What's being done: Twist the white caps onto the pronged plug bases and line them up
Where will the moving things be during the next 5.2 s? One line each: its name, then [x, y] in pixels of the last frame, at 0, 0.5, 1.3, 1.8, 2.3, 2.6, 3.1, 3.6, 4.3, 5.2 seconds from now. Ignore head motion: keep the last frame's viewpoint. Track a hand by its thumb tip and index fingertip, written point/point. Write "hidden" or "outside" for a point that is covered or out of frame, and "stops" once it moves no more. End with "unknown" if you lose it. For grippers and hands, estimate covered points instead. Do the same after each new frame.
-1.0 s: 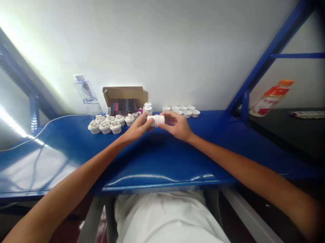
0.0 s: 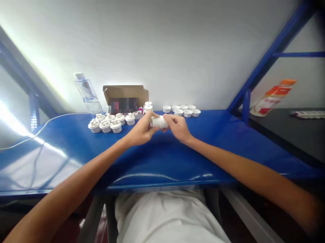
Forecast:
white plug cap: [164, 122] [165, 123] [161, 121] [155, 106] stops
white pronged plug base: [155, 122] [158, 124] [160, 128] [156, 111] stops
white plug cap: [167, 109] [167, 109] [167, 109] [164, 112] [162, 115] [159, 129] [162, 124] [160, 121] [162, 122] [162, 124]
white pronged plug base: [130, 119] [130, 119] [130, 119] [131, 120] [132, 120] [146, 127] [153, 129] [153, 125] stops
left hand: [162, 128]/[159, 121] [164, 131]/[161, 124] [157, 134]/[154, 133] [135, 119]/[132, 116] [133, 122]/[131, 116] [149, 130]/[148, 123] [156, 135]/[155, 126] [157, 130]/[154, 122] [155, 120]/[156, 125] [159, 127]/[157, 122]
right hand: [164, 115]/[161, 122] [164, 114]/[162, 125] [159, 123]/[161, 120] [158, 107]/[157, 107] [163, 114]/[160, 111] [161, 125]/[159, 125] [161, 127]/[158, 120] [160, 126]/[158, 118] [162, 131]/[159, 120] [160, 123]/[160, 121]

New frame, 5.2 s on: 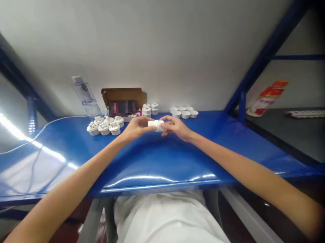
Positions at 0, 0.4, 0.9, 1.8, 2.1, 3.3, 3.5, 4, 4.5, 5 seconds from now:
white plug cap: [160, 126] [162, 125] [155, 111] stops
white pronged plug base: [152, 126] [158, 130] [155, 117] stops
white plug cap: [177, 114] [177, 114] [177, 114] [177, 114] [159, 134] [158, 127] [158, 127] [157, 126] [156, 124] [170, 118]
white pronged plug base: [115, 129] [115, 129] [112, 133] [143, 131] [145, 132] [148, 127] [148, 126] [147, 126] [148, 125] [168, 123]
left hand: [158, 129]/[156, 124] [156, 133]/[153, 130] [122, 125]/[118, 119] [147, 136]/[150, 127] [148, 139]/[147, 127] [151, 122]/[148, 128] [150, 122]/[149, 127] [148, 119]/[151, 128] [152, 125]/[149, 124] [150, 130]/[147, 131]
right hand: [159, 125]/[159, 123] [161, 124]/[158, 120] [155, 114]/[157, 112] [165, 128]/[159, 128] [160, 138]/[152, 130] [157, 134]/[154, 124] [157, 134]/[153, 125] [157, 134]/[152, 126] [154, 131]/[155, 121] [166, 120]/[169, 115]

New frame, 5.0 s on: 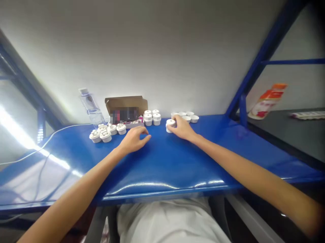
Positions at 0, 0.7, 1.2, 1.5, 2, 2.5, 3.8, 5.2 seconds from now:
white plug cap: [171, 124] [163, 112] stops
white pronged plug base: [170, 129] [163, 118] stops
white plug cap: [174, 115] [173, 117] [171, 137] [156, 155] [155, 166] [153, 137] [156, 132] [155, 134]
white pronged plug base: [121, 128] [124, 130] [147, 137] [148, 137] [149, 138] [150, 141] [147, 132] [148, 133]
left hand: [152, 137]/[149, 137] [127, 131]/[128, 126] [150, 143]/[150, 133] [151, 144]/[151, 135] [152, 144]/[152, 135] [155, 147]/[156, 136] [150, 125]/[151, 134] [151, 126]/[153, 136]
right hand: [168, 125]/[170, 120] [173, 120]/[170, 115] [173, 134]/[166, 129] [167, 152]/[156, 148] [153, 179]/[146, 167] [151, 134]/[155, 136] [160, 137]/[155, 132] [157, 140]/[155, 131]

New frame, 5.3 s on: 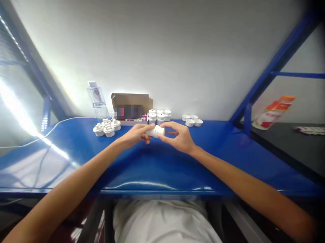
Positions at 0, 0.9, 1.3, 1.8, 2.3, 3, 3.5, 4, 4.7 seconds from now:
white plug cap: [160, 132] [163, 133] [176, 125] [169, 116] stops
white pronged plug base: [152, 132] [155, 133] [175, 130] [168, 122] stops
white plug cap: [190, 122] [190, 122] [184, 124] [179, 127] [174, 129] [162, 126] [157, 131] [159, 131] [160, 134]
white pronged plug base: [116, 125] [116, 125] [116, 125] [116, 125] [118, 124] [150, 135] [150, 135] [151, 131] [152, 133]
left hand: [156, 126]/[156, 134] [160, 140]/[157, 132] [156, 138]/[155, 138] [144, 126]/[143, 127] [122, 125]/[119, 121] [154, 143]/[153, 131] [155, 141]/[152, 128] [155, 132]/[158, 133] [156, 136]/[153, 130]
right hand: [160, 137]/[160, 128] [163, 127]/[160, 132] [172, 125]/[172, 121] [177, 124]/[174, 120] [174, 125]/[170, 126] [162, 132]/[161, 124] [160, 138]/[159, 126] [160, 139]/[158, 126] [161, 132]/[161, 125]

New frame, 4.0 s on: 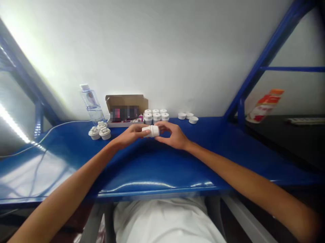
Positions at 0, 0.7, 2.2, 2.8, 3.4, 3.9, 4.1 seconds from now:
white plug cap: [155, 131] [156, 134] [173, 119] [172, 111] stops
white pronged plug base: [147, 132] [149, 133] [172, 124] [172, 117] stops
white plug cap: [182, 115] [182, 115] [182, 115] [182, 115] [180, 117] [168, 127] [166, 126]
white pronged plug base: [105, 134] [105, 134] [105, 134] [106, 134] [136, 137] [144, 136] [149, 136]
left hand: [151, 132]/[154, 133] [152, 136]/[150, 130] [144, 133]/[143, 132] [119, 128]/[113, 124] [141, 135]/[142, 128] [148, 143]/[148, 132] [153, 145]/[149, 132]
right hand: [157, 139]/[155, 126] [157, 132]/[158, 124] [174, 121]/[177, 117] [173, 126]/[171, 115] [177, 124]/[181, 112] [167, 133]/[167, 126] [162, 133]/[163, 123]

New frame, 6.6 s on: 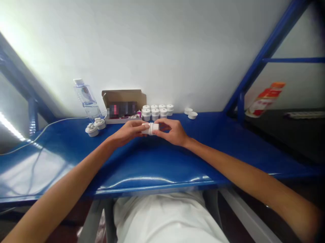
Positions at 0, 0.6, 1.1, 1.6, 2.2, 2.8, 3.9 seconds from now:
white plug cap: [155, 128] [155, 127] [156, 129] [159, 128] [172, 112] stops
white pronged plug base: [146, 128] [147, 127] [148, 129] [150, 131] [171, 118] stops
white plug cap: [192, 115] [192, 115] [192, 115] [192, 115] [192, 115] hidden [154, 131]
white pronged plug base: [100, 124] [100, 124] [100, 124] [100, 124] [103, 124] [106, 125] [153, 137]
left hand: [149, 127]/[151, 128] [151, 132]/[150, 123] [153, 135]/[151, 126] [156, 137]/[153, 131] [112, 117]/[106, 114] [111, 127]/[106, 121] [156, 141]/[153, 129]
right hand: [154, 133]/[153, 126] [154, 130]/[155, 122] [155, 129]/[156, 123] [157, 124]/[156, 126] [173, 119]/[176, 116] [185, 116]/[187, 110] [153, 135]/[151, 128]

